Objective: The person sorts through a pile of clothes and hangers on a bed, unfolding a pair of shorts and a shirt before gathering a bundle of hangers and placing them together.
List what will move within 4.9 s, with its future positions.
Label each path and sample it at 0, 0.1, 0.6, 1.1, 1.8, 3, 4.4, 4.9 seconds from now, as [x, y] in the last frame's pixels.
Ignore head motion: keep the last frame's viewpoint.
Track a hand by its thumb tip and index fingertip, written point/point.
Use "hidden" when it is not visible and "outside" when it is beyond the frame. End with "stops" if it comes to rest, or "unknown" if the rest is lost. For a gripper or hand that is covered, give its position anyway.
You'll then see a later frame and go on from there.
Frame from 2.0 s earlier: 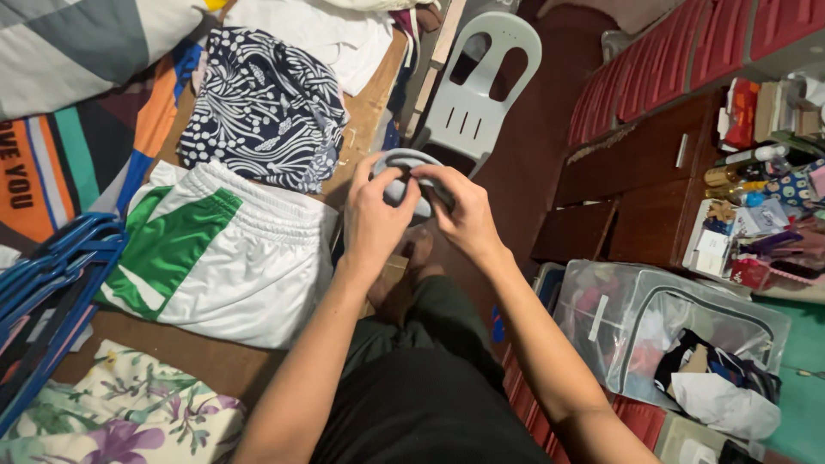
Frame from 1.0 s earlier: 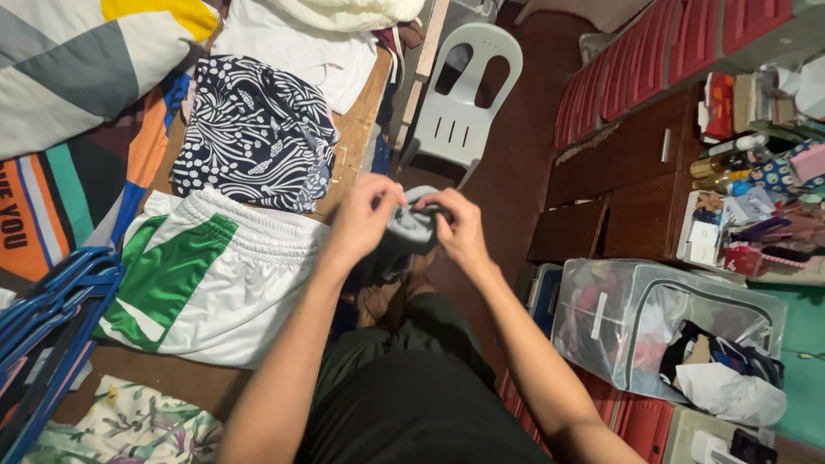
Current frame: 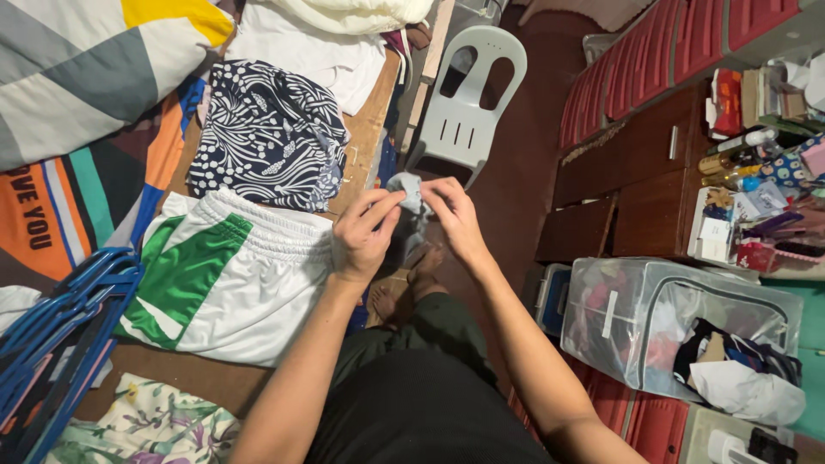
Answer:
light gray shirt: [407, 204] [404, 210] [397, 187] [388, 183] [377, 199] [390, 200] [413, 211] [421, 198]
left hand: [399, 207]/[401, 194] [399, 210]/[400, 196] [385, 189]/[379, 178] [374, 192]/[371, 190] [385, 208]/[392, 200] [378, 196]/[367, 173] [402, 199]/[402, 195] [404, 216]/[407, 196]
right hand: [426, 194]/[423, 192] [419, 191]/[418, 192] [418, 171]/[411, 172] [409, 166]/[406, 172] [388, 219]/[386, 192] [414, 205]/[415, 204] [420, 191]/[429, 195] [440, 173]/[440, 191]

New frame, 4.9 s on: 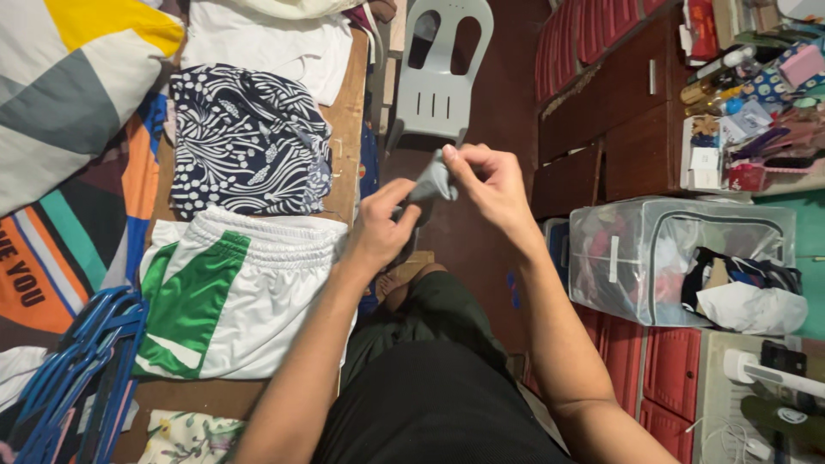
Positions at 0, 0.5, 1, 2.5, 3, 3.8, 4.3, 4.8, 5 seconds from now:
light gray shirt: [432, 184] [421, 188] [404, 185] [415, 167] [440, 156] [406, 211] [412, 174] [448, 175] [429, 174]
left hand: [417, 206]/[417, 186] [404, 196]/[405, 179] [385, 169]/[396, 179] [402, 118]/[414, 123] [428, 198]/[395, 139] [378, 156]/[406, 148] [322, 132]/[355, 131] [426, 204]/[424, 196] [453, 218]/[439, 192]
right hand: [448, 155]/[450, 174] [434, 178]/[442, 163] [433, 172]/[436, 161] [427, 198]/[452, 143] [495, 130]/[484, 119] [436, 216]/[440, 164] [498, 177]/[492, 164] [487, 135]/[476, 132] [457, 156]/[440, 169]

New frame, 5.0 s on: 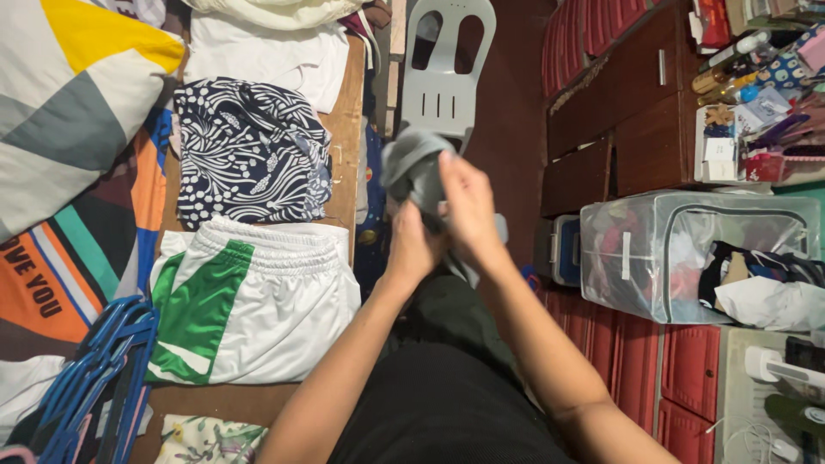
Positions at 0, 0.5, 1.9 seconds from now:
light gray shirt: [419, 174] [385, 204] [382, 204]
left hand: [446, 217]/[431, 192] [372, 164]/[382, 160] [379, 197]/[384, 180]
right hand: [445, 155]/[429, 168] [410, 205]/[400, 200] [390, 211]/[392, 201]

